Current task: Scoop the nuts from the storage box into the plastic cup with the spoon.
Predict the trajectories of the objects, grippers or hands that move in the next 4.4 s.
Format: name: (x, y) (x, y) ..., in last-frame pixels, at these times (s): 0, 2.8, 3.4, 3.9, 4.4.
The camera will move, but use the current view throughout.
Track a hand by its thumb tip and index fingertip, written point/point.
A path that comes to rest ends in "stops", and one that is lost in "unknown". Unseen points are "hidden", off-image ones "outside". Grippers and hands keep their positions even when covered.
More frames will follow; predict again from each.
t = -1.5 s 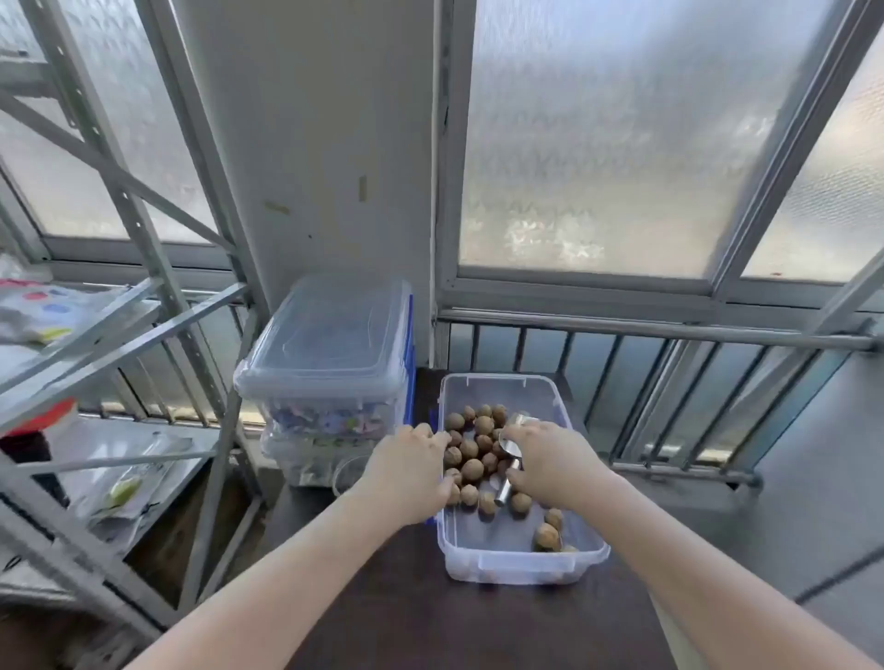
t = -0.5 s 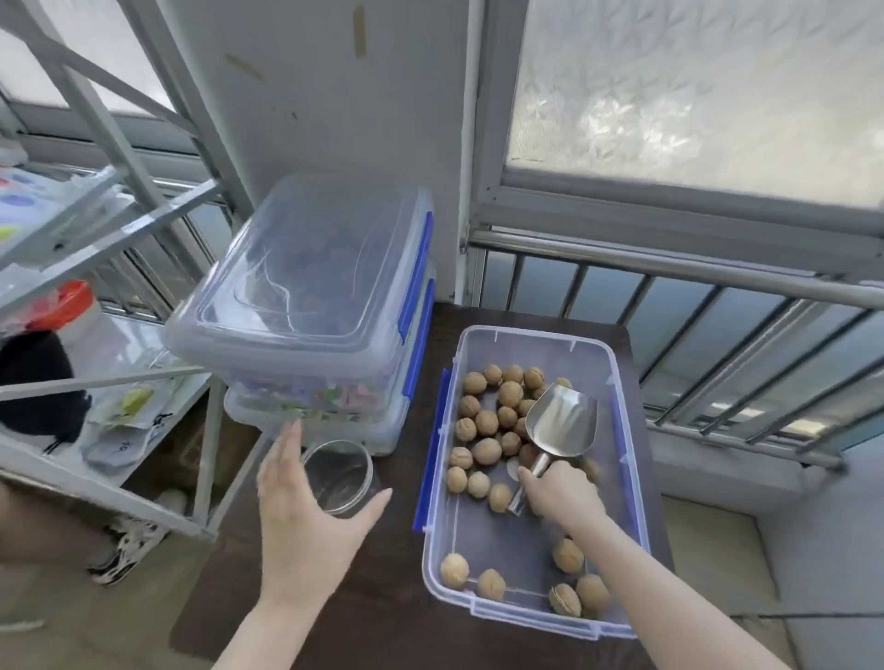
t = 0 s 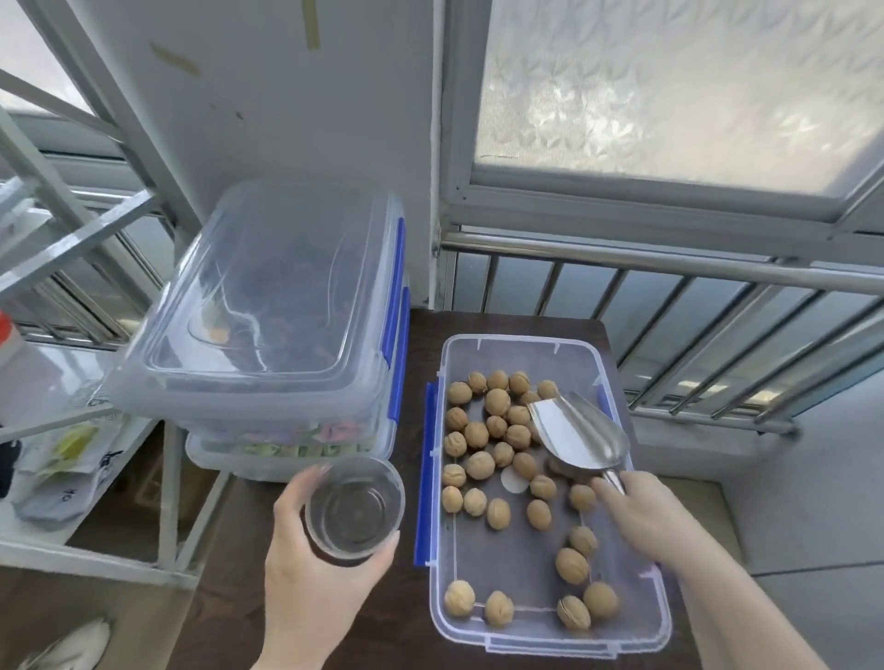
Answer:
transparent plastic cup: (354, 510) (405, 501) (413, 493) (418, 487) (426, 505)
metal scoop: (580, 437) (568, 498) (501, 426) (551, 432) (571, 526)
left hand: (405, 550)/(340, 464) (499, 549)/(424, 427) unknown
right hand: (597, 479)/(615, 510) (596, 521)/(618, 542) (506, 465)/(511, 485) (586, 487)/(614, 513) (644, 544)/(695, 538)

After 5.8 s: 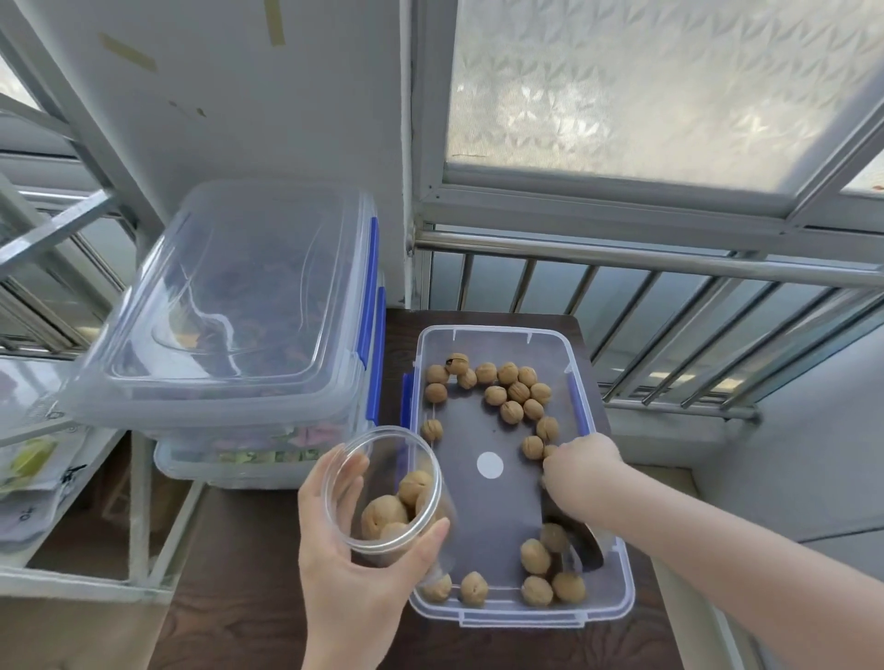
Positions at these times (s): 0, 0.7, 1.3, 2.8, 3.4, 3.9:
transparent plastic cup: (385, 500) (365, 520) (322, 493) (404, 477) (414, 491) (412, 509)
metal scoop: (570, 536) (479, 559) (477, 527) (632, 437) (558, 445) (530, 448)
left hand: (451, 546)/(362, 445) (426, 558)/(341, 462) (400, 550)/(298, 436) (472, 535)/(388, 426) (479, 545)/(393, 446) (477, 561)/(400, 469)
right hand: (574, 484)/(563, 474) (523, 576)/(555, 580) (526, 559)/(560, 572) (709, 474)/(778, 484) (556, 559)/(554, 553) (522, 512)/(538, 501)

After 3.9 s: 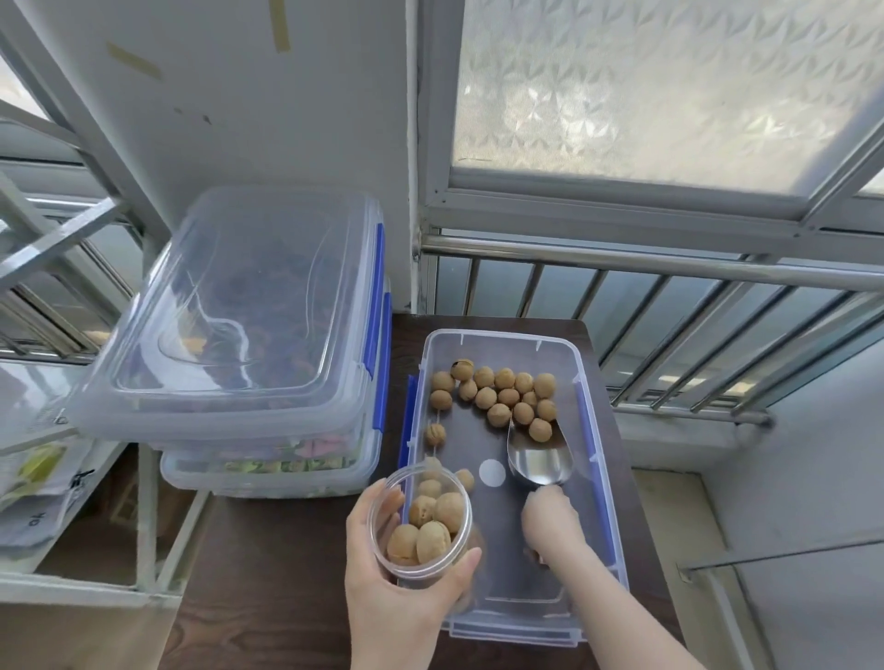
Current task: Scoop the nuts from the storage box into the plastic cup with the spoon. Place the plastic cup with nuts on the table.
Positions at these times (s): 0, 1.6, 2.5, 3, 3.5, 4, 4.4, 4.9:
transparent plastic cup: (420, 526) hidden hidden hidden (440, 475) (307, 531) (316, 537) (329, 538)
metal scoop: (539, 457) hidden hidden hidden (535, 470) (507, 469) (508, 465) (505, 475)

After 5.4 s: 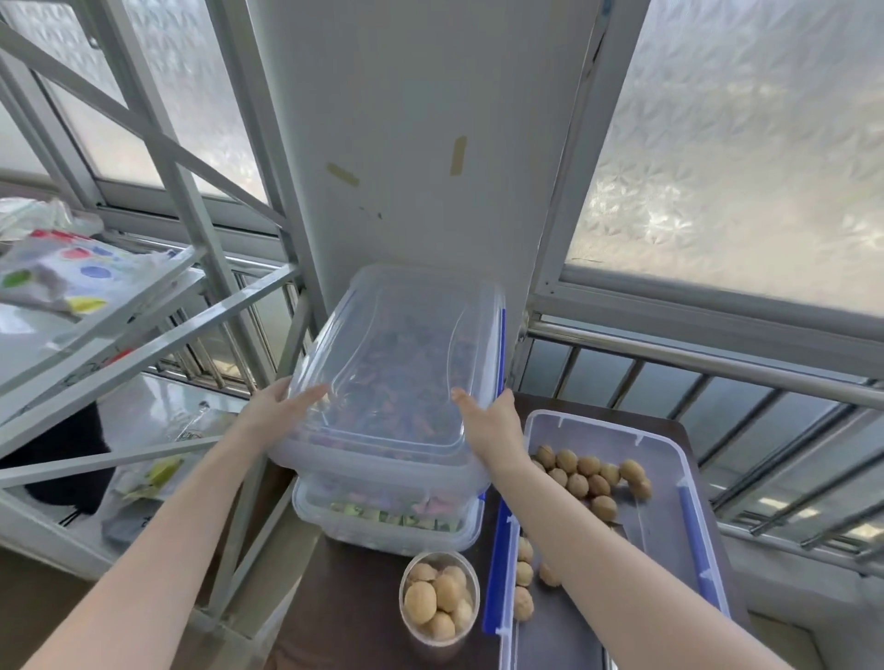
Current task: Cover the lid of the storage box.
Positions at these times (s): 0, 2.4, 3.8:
clear plastic box lid: (401, 370) (615, 559) (618, 559)
left hand: (327, 382)/(309, 378) (557, 587)/(490, 562) (540, 567)/(499, 547)
right hand: (455, 383)/(503, 383) (696, 647)/(724, 602) (702, 594)/(703, 577)

